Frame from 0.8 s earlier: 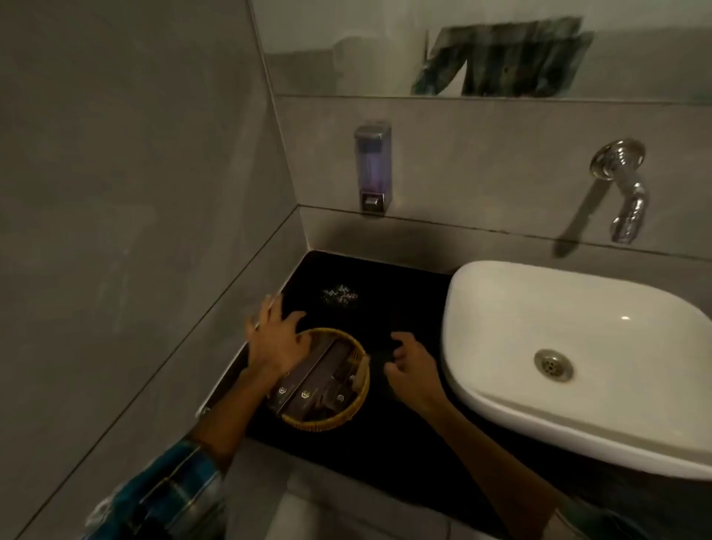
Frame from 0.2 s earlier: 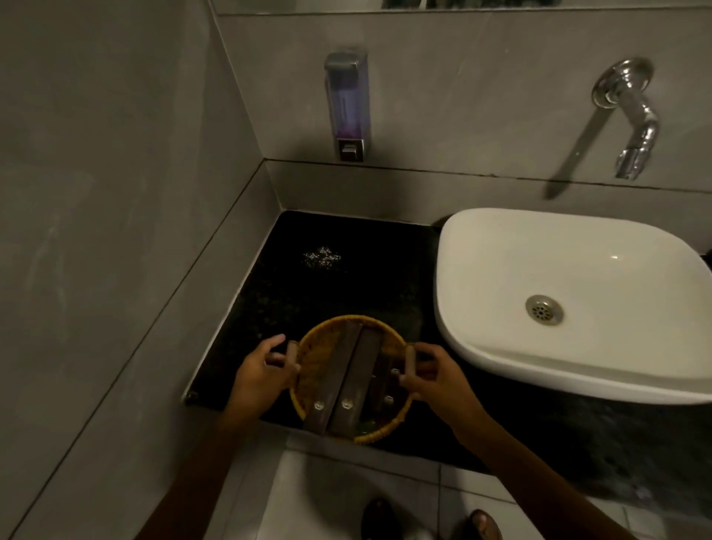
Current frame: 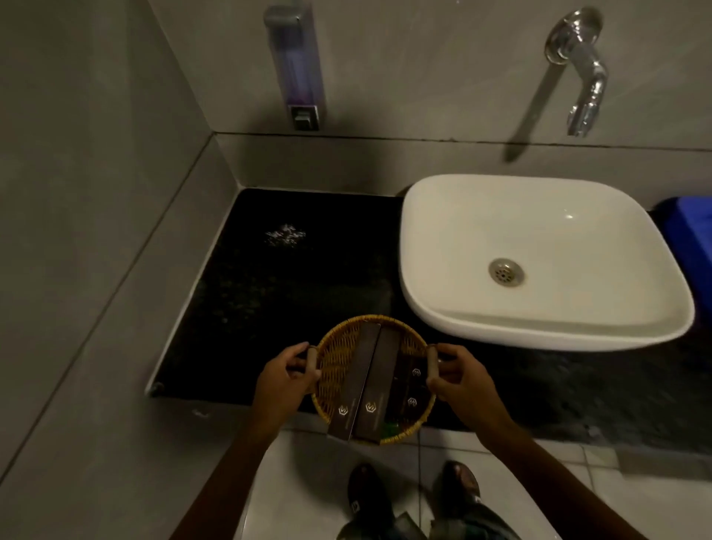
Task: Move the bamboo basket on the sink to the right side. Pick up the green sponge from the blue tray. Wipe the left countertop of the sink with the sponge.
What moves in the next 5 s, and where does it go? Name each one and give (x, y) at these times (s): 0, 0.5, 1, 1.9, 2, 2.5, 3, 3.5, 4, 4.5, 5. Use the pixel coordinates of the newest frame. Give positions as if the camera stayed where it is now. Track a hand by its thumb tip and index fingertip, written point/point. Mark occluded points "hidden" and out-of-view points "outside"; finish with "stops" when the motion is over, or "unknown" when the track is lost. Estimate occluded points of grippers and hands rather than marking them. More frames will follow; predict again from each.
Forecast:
green sponge cloth: hidden outside outside outside (679, 236) (295, 277) (310, 242) (247, 234) (348, 237) (270, 277) (320, 214)
left hand: (316, 372)/(307, 346) (454, 302)/(450, 272) outside outside/(709, 251) (626, 236)/(612, 234) (283, 291)/(272, 284) (244, 318)/(228, 303) stops
right hand: (429, 380)/(433, 350) (623, 337)/(621, 339) outside outside (652, 239)/(666, 212) (320, 276)/(319, 246) (310, 252)/(323, 229) (246, 258)/(250, 237) (345, 246)/(363, 232) (276, 304)/(270, 283) (321, 226)/(334, 211)

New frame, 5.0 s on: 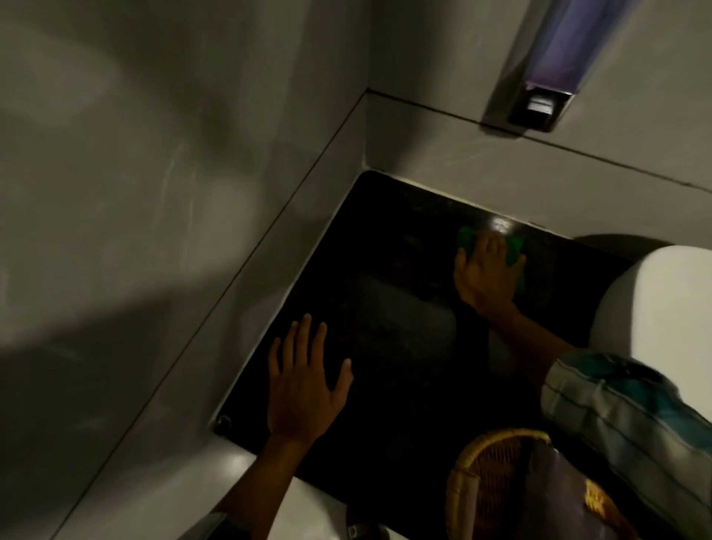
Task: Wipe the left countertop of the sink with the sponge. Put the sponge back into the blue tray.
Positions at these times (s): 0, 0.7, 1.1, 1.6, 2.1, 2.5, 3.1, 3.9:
green sponge cloth: (491, 252) (339, 296) (428, 344) (402, 380) (441, 439) outside outside outside
left hand: (346, 361)/(320, 327) (303, 401)/(282, 368) (329, 411)/(309, 366) (331, 383)/(324, 357) (401, 386)/(392, 371) outside outside outside
right hand: (463, 254)/(483, 236) (304, 318)/(305, 286) (414, 342)/(420, 310) (362, 365)/(382, 329) (424, 393)/(433, 350) outside outside outside

